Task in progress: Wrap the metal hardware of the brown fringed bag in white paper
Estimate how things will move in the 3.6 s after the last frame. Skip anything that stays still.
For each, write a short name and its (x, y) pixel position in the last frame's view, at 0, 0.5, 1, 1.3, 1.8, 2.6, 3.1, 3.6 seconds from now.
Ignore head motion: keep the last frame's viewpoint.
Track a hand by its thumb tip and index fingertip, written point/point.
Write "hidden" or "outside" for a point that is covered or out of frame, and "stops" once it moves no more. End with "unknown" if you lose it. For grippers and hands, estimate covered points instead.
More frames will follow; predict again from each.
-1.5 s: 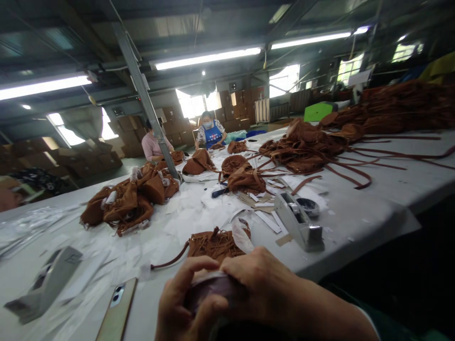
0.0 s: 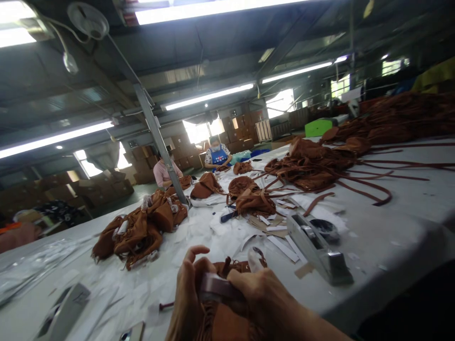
brown fringed bag with wrapped strap: (229, 313) (234, 315) (233, 319) (229, 323) (245, 322) (238, 315) (242, 312) (238, 311)
left hand: (199, 259)/(209, 252) (211, 292)/(209, 270) (182, 256)/(189, 253) (226, 275)/(229, 262) (206, 254)/(213, 250) (239, 250)/(234, 245) (181, 218)/(184, 227) (193, 218)/(194, 229)
right hand: (222, 299)/(227, 294) (240, 296)/(246, 274) (215, 294)/(218, 285) (234, 305)/(237, 295) (229, 283)/(237, 277) (229, 271)/(230, 261) (247, 264)/(255, 276) (220, 254)/(217, 260)

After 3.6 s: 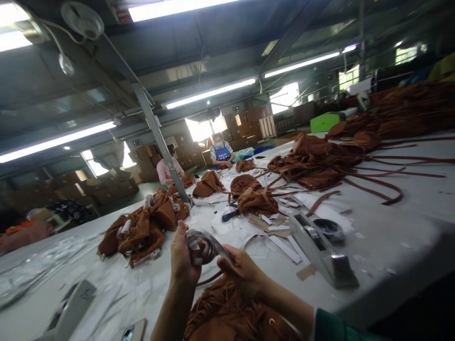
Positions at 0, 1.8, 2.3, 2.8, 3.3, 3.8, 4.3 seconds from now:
brown fringed bag with wrapped strap: (233, 316) hidden hidden (220, 301) (225, 307) (222, 295) (234, 295)

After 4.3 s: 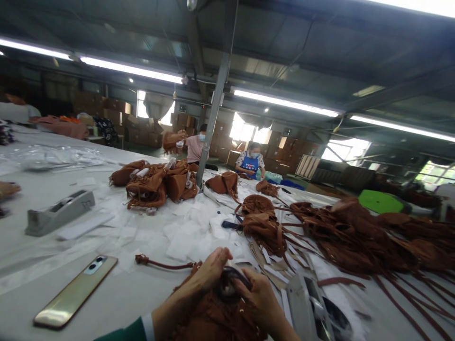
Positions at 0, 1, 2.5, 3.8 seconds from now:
brown fringed bag with wrapped strap: (217, 317) (218, 324) (215, 329) (209, 331)
left hand: (228, 248)/(229, 258) (224, 244)/(224, 255) (232, 248)/(225, 254) (238, 263)/(234, 269)
right hand: (232, 275)/(234, 284) (237, 272)/(233, 272) (242, 273)/(231, 273) (236, 296)/(238, 287)

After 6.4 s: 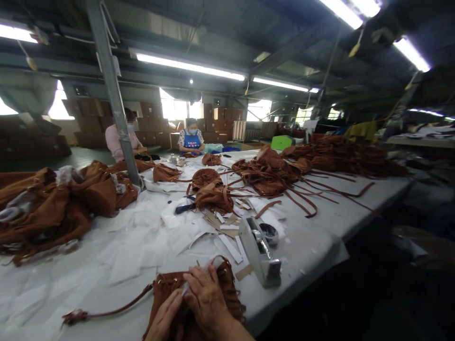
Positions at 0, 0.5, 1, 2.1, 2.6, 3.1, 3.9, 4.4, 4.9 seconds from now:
brown fringed bag with wrapped strap: (196, 305) hidden hidden (201, 316) (200, 315) (202, 306) (200, 303) (198, 301) (190, 323)
short brown and white paper strip: (243, 273) (243, 273) (243, 273) (285, 316) (262, 280) hidden hidden hidden hidden
long brown and white paper strip: hidden hidden hidden hidden hidden hidden hidden (229, 237) (192, 297)
right hand: (187, 292)/(184, 273) (229, 274)/(231, 256) (244, 310)/(234, 292) (279, 305)/(270, 297) (255, 278)/(248, 274) (238, 255)/(231, 251) (235, 254)/(234, 253) (238, 242)/(233, 247) (201, 295)/(197, 296)

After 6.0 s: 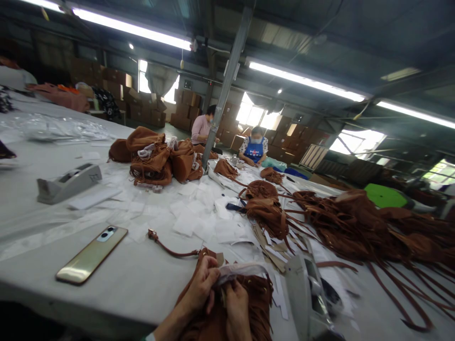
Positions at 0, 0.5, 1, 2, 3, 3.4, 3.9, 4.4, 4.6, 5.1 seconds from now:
brown fringed bag with wrapped strap: (222, 305) (221, 306) (220, 307) (217, 316) (218, 313) (218, 314) (219, 318) stops
long brown and white paper strip: (221, 262) (221, 265) (221, 266) (229, 300) (230, 281) (229, 283) (231, 288) (230, 282) (230, 278) (234, 293)
left hand: (218, 267)/(218, 268) (223, 268)/(228, 273) (225, 274)/(225, 279) (229, 278)/(231, 280) (229, 281)/(228, 291) (231, 280)/(227, 287) (230, 282)/(228, 283) (232, 279)/(232, 285) (232, 286)/(232, 285) (232, 297)/(237, 293)
right hand: (223, 274)/(219, 277) (227, 280)/(225, 283) (225, 280)/(225, 288) (253, 284)/(246, 272) (232, 284)/(230, 285) (235, 291)/(231, 281) (232, 293)/(231, 281) (233, 292)/(230, 285) (233, 291)/(228, 285) (236, 292)/(236, 269)

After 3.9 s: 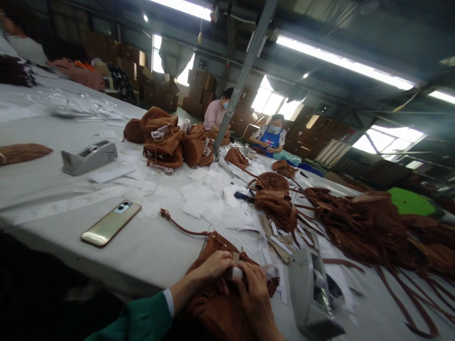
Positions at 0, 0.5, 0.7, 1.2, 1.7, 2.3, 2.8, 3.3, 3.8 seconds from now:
brown fringed bag with wrapped strap: (224, 294) (224, 295) (224, 295) (224, 295) (223, 297) (225, 299) (223, 302) (231, 305) (230, 307)
long brown and white paper strip: (237, 270) (237, 265) (237, 261) (240, 274) (238, 276) (236, 268) stops
piece of clear tape: hidden hidden hidden hidden hidden hidden hidden (328, 306) (336, 326)
left hand: (237, 264)/(234, 265) (239, 262)/(238, 268) (239, 268)/(238, 267) (238, 278)/(243, 275) (232, 276)/(236, 271) (239, 264)/(238, 266) (238, 266)/(232, 266) stops
right hand: (238, 274)/(238, 264) (239, 274)/(236, 267) (239, 273)/(235, 266) (241, 274)/(244, 254) (242, 278)/(239, 277) (241, 276)/(236, 263) (254, 280)/(249, 267) (332, 303)/(324, 314) (347, 333)/(339, 333)

